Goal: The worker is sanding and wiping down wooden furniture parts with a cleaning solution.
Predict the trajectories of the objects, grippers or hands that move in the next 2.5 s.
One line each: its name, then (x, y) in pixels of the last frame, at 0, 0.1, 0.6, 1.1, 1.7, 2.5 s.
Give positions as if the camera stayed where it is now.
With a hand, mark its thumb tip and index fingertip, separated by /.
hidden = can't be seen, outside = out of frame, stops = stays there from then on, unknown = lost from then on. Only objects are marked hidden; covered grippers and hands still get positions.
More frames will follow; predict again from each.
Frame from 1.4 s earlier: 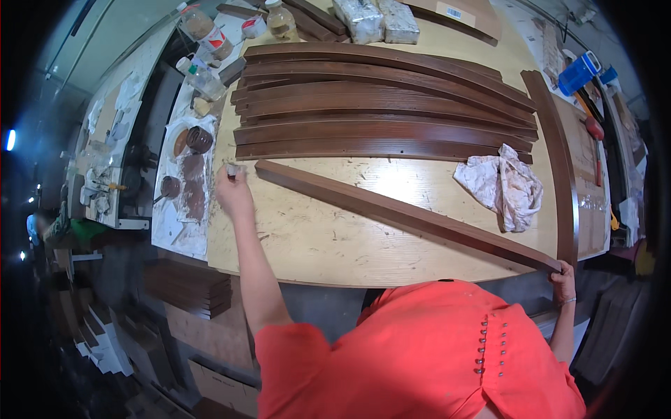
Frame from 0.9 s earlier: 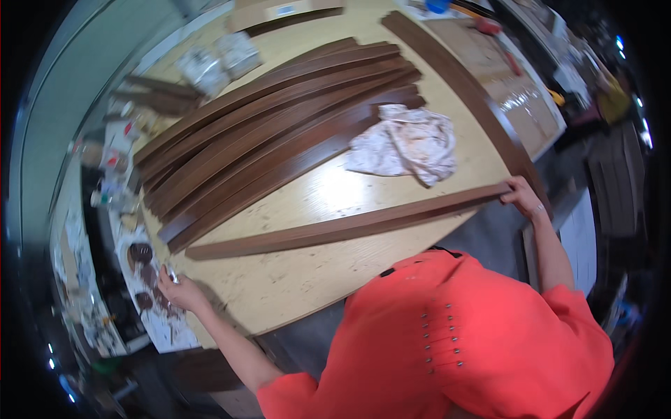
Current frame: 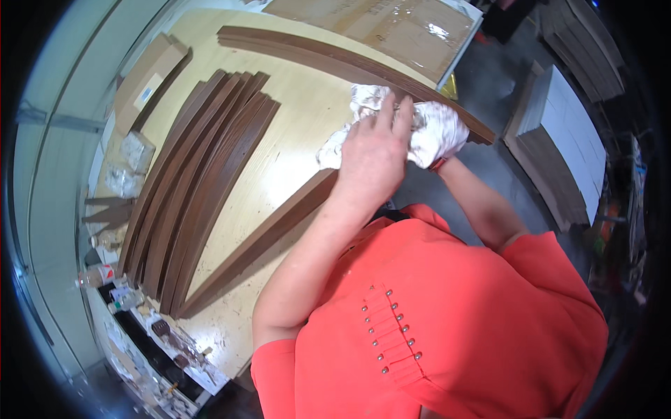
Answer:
long brown wooden strip: (299, 207) (289, 212) (292, 204) (259, 254) (256, 273) (278, 262)
stained white rag: (411, 128) (387, 141) (182, 288) (333, 203) (299, 245) (220, 279)
left hand: (388, 146)/(394, 107) (364, 167)/(367, 131) (200, 294)/(176, 285) (298, 231)/(289, 201) (287, 260)/(280, 246) (208, 315)/(193, 305)
right hand: (389, 145)/(386, 112) (386, 144)/(382, 121) (381, 134)/(386, 134) (402, 142)/(398, 146) (375, 230)/(352, 203) (389, 236)/(375, 216)

